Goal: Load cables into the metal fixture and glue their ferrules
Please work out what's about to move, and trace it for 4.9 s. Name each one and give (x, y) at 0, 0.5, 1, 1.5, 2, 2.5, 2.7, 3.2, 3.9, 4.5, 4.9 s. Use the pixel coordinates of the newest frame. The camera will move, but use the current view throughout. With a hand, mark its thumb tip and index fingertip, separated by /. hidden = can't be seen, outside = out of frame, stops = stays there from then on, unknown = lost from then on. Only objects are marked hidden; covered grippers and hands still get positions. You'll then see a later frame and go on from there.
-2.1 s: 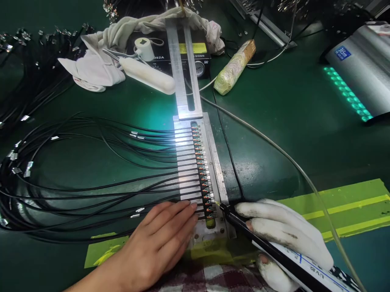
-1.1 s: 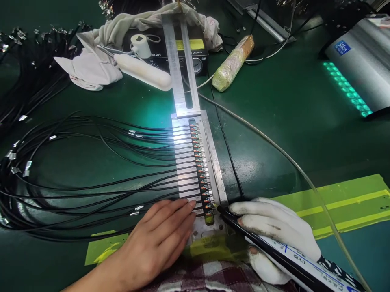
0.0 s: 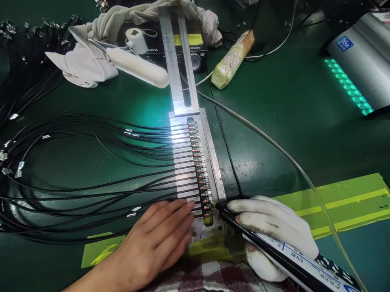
glue dispensing pen: (282, 253) (292, 276) (289, 271) (292, 275) (293, 274) (291, 272) (290, 270) (297, 286) (297, 287) (296, 286) (294, 282)
bunch of black cables with ferrules: (87, 174) (84, 180) stops
left hand: (184, 232)/(196, 221) (188, 241)/(198, 228) (186, 239)/(198, 229) (188, 238)/(199, 228) (188, 240)/(199, 228) (186, 238)/(198, 227) (188, 239)/(198, 228) (192, 250)/(200, 236) stops
right hand: (252, 240)/(239, 224) (261, 261)/(247, 239) (254, 254)/(241, 236) (261, 260)/(243, 239) (258, 260)/(243, 239) (259, 258)/(242, 236) (255, 253)/(241, 235) (264, 268)/(247, 247) (263, 272)/(247, 250) (262, 272)/(246, 249) (262, 269)/(246, 245)

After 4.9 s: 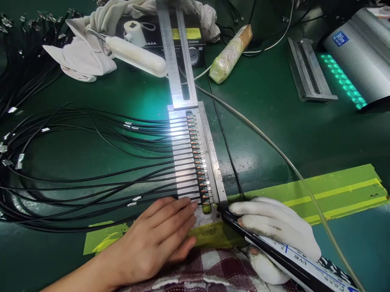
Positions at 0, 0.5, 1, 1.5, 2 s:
glue dispensing pen: (285, 255) (284, 253) (288, 261) (284, 255) (349, 147)
metal fixture with sliding cover: (194, 157) (195, 158) (194, 157) (194, 158) (189, 144)
bunch of black cables with ferrules: (86, 166) (86, 167) (87, 168) (84, 168) outside
left hand: (192, 235)/(198, 221) (192, 234)/(199, 220) (189, 234)/(198, 220) (191, 235)/(198, 222) (194, 172)/(208, 161)
right hand: (256, 246)/(242, 227) (255, 244)/(241, 224) (257, 249)/(243, 231) (251, 246)/(239, 226) (343, 129)/(310, 130)

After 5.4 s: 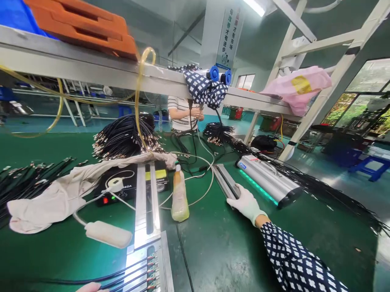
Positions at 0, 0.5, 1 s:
empty slotted metal fixture: (226, 182) (211, 176) (191, 169)

